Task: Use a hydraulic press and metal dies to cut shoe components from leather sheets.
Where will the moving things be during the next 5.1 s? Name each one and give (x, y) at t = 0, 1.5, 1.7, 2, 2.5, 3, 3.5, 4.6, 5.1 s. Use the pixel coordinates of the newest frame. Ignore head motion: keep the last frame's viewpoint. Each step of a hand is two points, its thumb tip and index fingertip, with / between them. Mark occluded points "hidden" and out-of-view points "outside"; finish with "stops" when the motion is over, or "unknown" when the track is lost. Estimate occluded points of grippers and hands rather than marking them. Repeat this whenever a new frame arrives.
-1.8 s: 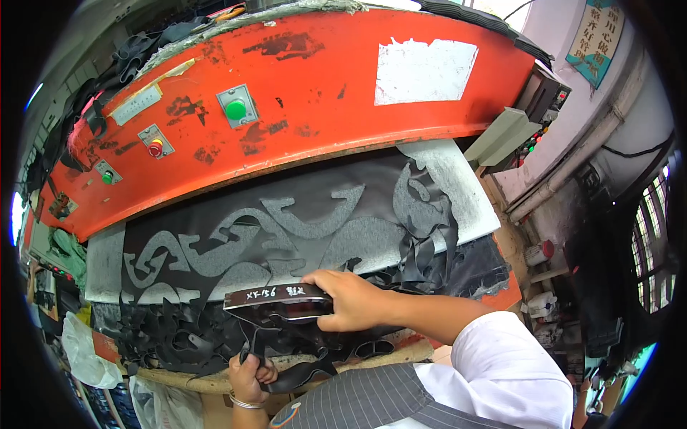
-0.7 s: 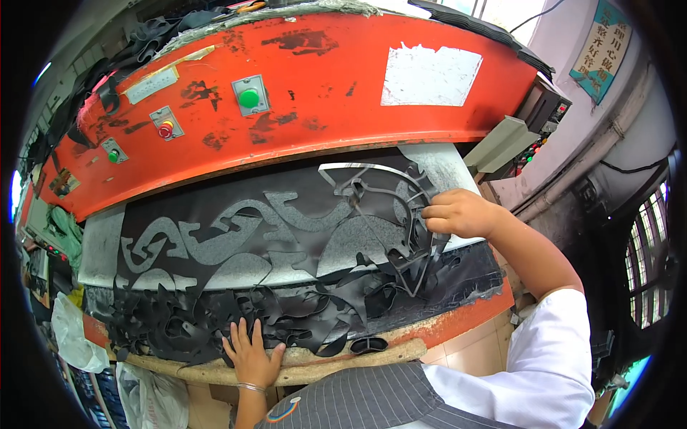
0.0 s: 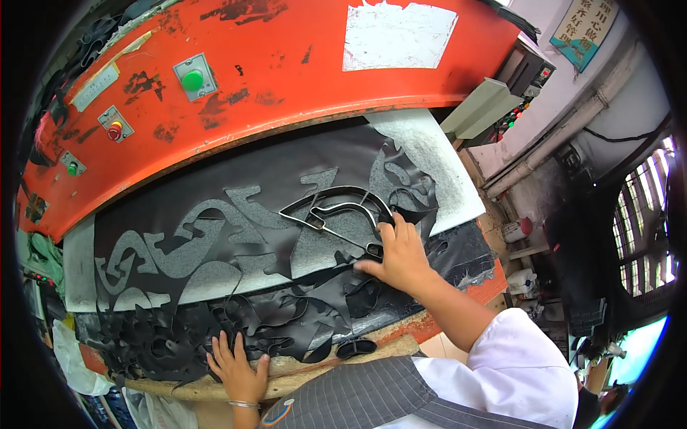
large curved metal cutting die: (343, 218) (333, 168) (339, 166) (329, 170) (408, 294) (393, 328) (408, 314) stops
small oval metal cutting die: (355, 349) (355, 349) (355, 349) (355, 349) (355, 349) (355, 349) (355, 349) (355, 349) (304, 360)
large curved black leather pieces: (204, 345) hidden hidden (234, 338) (234, 361) (206, 358) outside hidden hidden
left hand: (265, 360)/(237, 339) (277, 280)/(269, 267) (245, 341)/(229, 328) (256, 372)/(218, 358) (228, 398)/(211, 382) (187, 392)/(181, 384) outside outside (153, 362)/(149, 358)
right hand: (365, 259)/(383, 225) (378, 183)/(373, 142) (379, 181)/(374, 129) (366, 183)/(362, 142) (444, 314)/(451, 272) (409, 352)/(413, 318) (332, 384)/(330, 363) (362, 366)/(362, 351) (295, 367)/(293, 355)

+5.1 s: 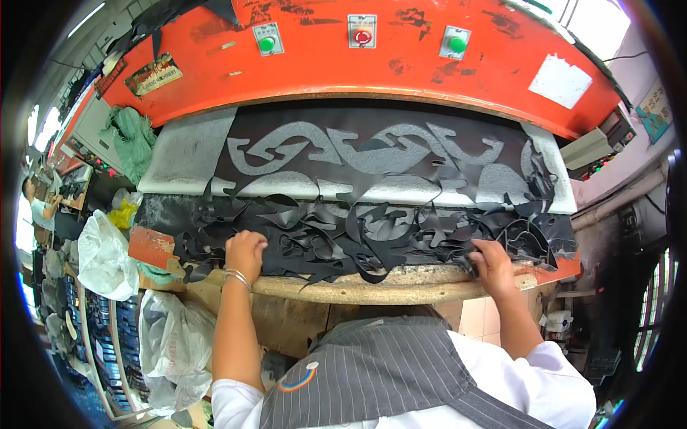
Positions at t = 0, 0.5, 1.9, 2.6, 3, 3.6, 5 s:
small oval metal cutting die: (471, 257) (416, 242) (226, 164) hidden hidden (225, 156) (305, 158)
sliding press table with white cutting board: (360, 195) (360, 195) (360, 195) (360, 195) (303, 177) (322, 198) (311, 185)
left hand: (269, 248)/(266, 243) (227, 214)/(227, 212) (219, 177)/(210, 152) (245, 134)/(241, 142) (223, 249)/(221, 250) (215, 235)/(212, 221) (257, 217)/(256, 207)
right hand: (472, 256)/(476, 243) (415, 255)/(413, 230) (228, 182)/(230, 156) (502, 71)/(531, 81) (324, 92)/(337, 84) (215, 165)/(232, 155) (304, 170)/(305, 149)

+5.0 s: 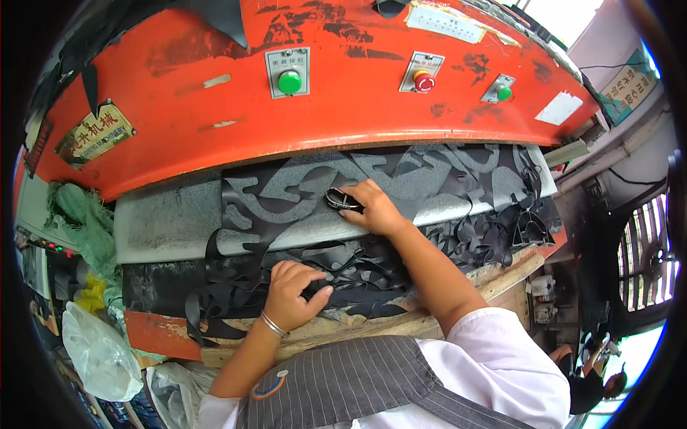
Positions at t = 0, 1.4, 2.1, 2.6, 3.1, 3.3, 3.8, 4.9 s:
small oval metal cutting die: (342, 201) (378, 220) (402, 189) (404, 210) (436, 222) hidden hidden (383, 253)
sliding press table with white cutting board: (360, 231) (364, 235) (385, 228) (385, 228) (385, 228) (385, 228) (376, 210) (393, 212)
small oval black leather pieces: (315, 287) (372, 345) hidden hidden hidden hidden (385, 332) (401, 284)
left hand: (326, 289)/(321, 278) (380, 337)/(370, 343) (328, 235)/(312, 206) (331, 238)/(320, 214) (329, 168)/(321, 167) (335, 179)/(319, 199) (392, 328)/(386, 326) (394, 261)/(372, 240)
right hand: (345, 215)/(342, 190) (416, 204)/(415, 191) (389, 198)/(392, 180) (395, 222)/(394, 197) (541, 134)/(559, 126) (544, 141)/(564, 133) (425, 291)/(425, 279) (400, 254)/(402, 244)

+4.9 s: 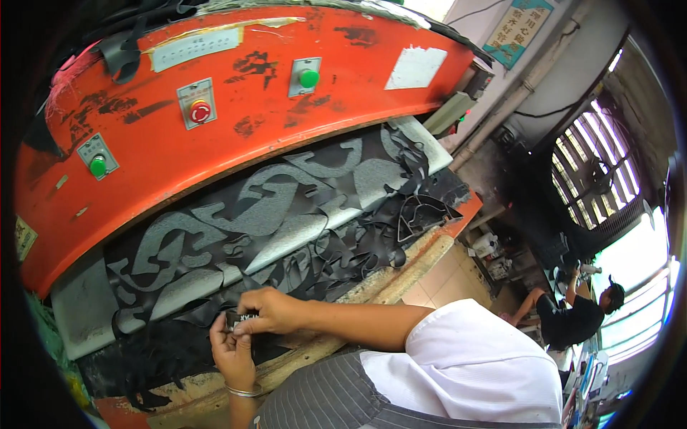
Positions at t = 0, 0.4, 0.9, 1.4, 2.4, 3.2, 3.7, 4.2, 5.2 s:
small oval metal cutting die: (243, 320) (268, 310) (366, 183) (354, 188) (358, 190) hidden hidden (349, 182) (379, 146)
sliding press table with white cutting board: (279, 252) (279, 252) (279, 252) (279, 252) (306, 252) (334, 240) (325, 235) (345, 223) (336, 232)
small oval black leather pieces: (263, 349) (260, 331) (363, 306) (361, 309) (366, 313) (371, 319) (373, 324) (359, 262) (375, 279)
left hand: (244, 331)/(223, 313) (274, 321)/(263, 322) (362, 309)/(352, 320) (355, 310)/(351, 323) (360, 314)/(354, 325) (240, 290)/(235, 304) (379, 313)/(374, 319) (367, 255)/(362, 247) (384, 272)/(377, 262)
right hand: (241, 326)/(249, 312) (271, 317)/(278, 311) (373, 189)/(359, 177) (371, 205)/(349, 183) (376, 208)/(354, 190) (385, 218)/(391, 200) (410, 306)/(403, 290) (353, 195)/(361, 178) (384, 160)/(378, 138)

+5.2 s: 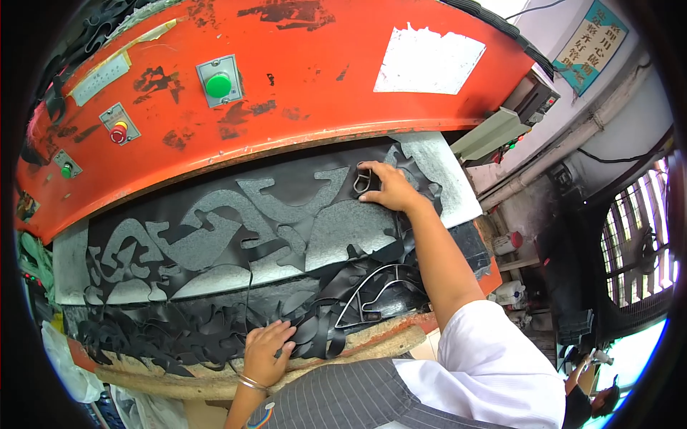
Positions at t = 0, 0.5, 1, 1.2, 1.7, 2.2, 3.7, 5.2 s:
small oval metal cutting die: (363, 181) (361, 179) (360, 189) (362, 187) (361, 190) hidden (354, 192) (361, 176)
small oval black leather pieces: (280, 350) (281, 349) (281, 351) (281, 348) hidden hidden (257, 376) (235, 366)
left hand: (294, 346)/(293, 332) (294, 343)/(294, 330) (294, 344)/(294, 332) (294, 341)/(294, 329) (203, 305)/(204, 293) (72, 246)/(67, 234) (267, 366)/(265, 370) (242, 354)/(242, 356)
right hand: (363, 202)/(364, 171) (354, 179)/(374, 164) (370, 200)/(367, 178) (371, 200)/(370, 178) (372, 206)/(379, 174) (237, 182)/(260, 158) (351, 201)/(363, 185) (359, 192)/(363, 160)

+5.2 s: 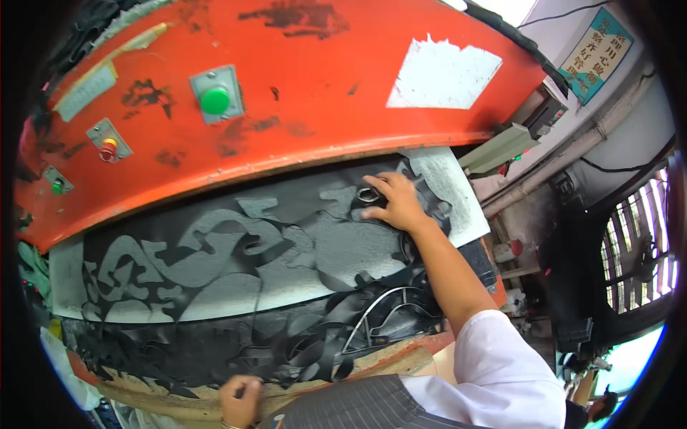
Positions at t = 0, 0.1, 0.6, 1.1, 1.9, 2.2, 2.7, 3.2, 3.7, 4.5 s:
small oval metal cutting die: (369, 195) (377, 196) hidden hidden (381, 223) (357, 202) (310, 218) (289, 237) (312, 226) (336, 215)
black leather sheet with cutouts: (268, 268) (268, 268) (268, 268) (268, 268) (259, 272) (266, 270) (262, 279) (238, 298) stops
sliding press table with white cutting board: (279, 300) (279, 300) (279, 300) (258, 301) (261, 303) (261, 303) (261, 303) (261, 303) (261, 303) (211, 306)
small oval black leather pieces: (240, 391) (245, 395) (262, 406) (278, 416) (230, 285) (232, 329) (216, 334) hidden hidden hidden
left hand: (248, 379)/(247, 380) (174, 343)/(173, 332) (68, 257)/(59, 244) (287, 408)/(284, 406) (240, 287)/(228, 281) (242, 325)/(231, 314) (224, 327)/(215, 318) (99, 263)/(87, 252) (156, 362)/(161, 352) (300, 408)/(295, 408)
right hand: (366, 211)/(371, 178) (375, 204)/(391, 171) (218, 196)/(239, 171) (322, 267)/(327, 252) (386, 236)/(390, 211) (358, 218)/(360, 194) (321, 233)/(306, 208) (284, 206)/(293, 162) (273, 252)/(289, 229) (332, 231)/(334, 207)

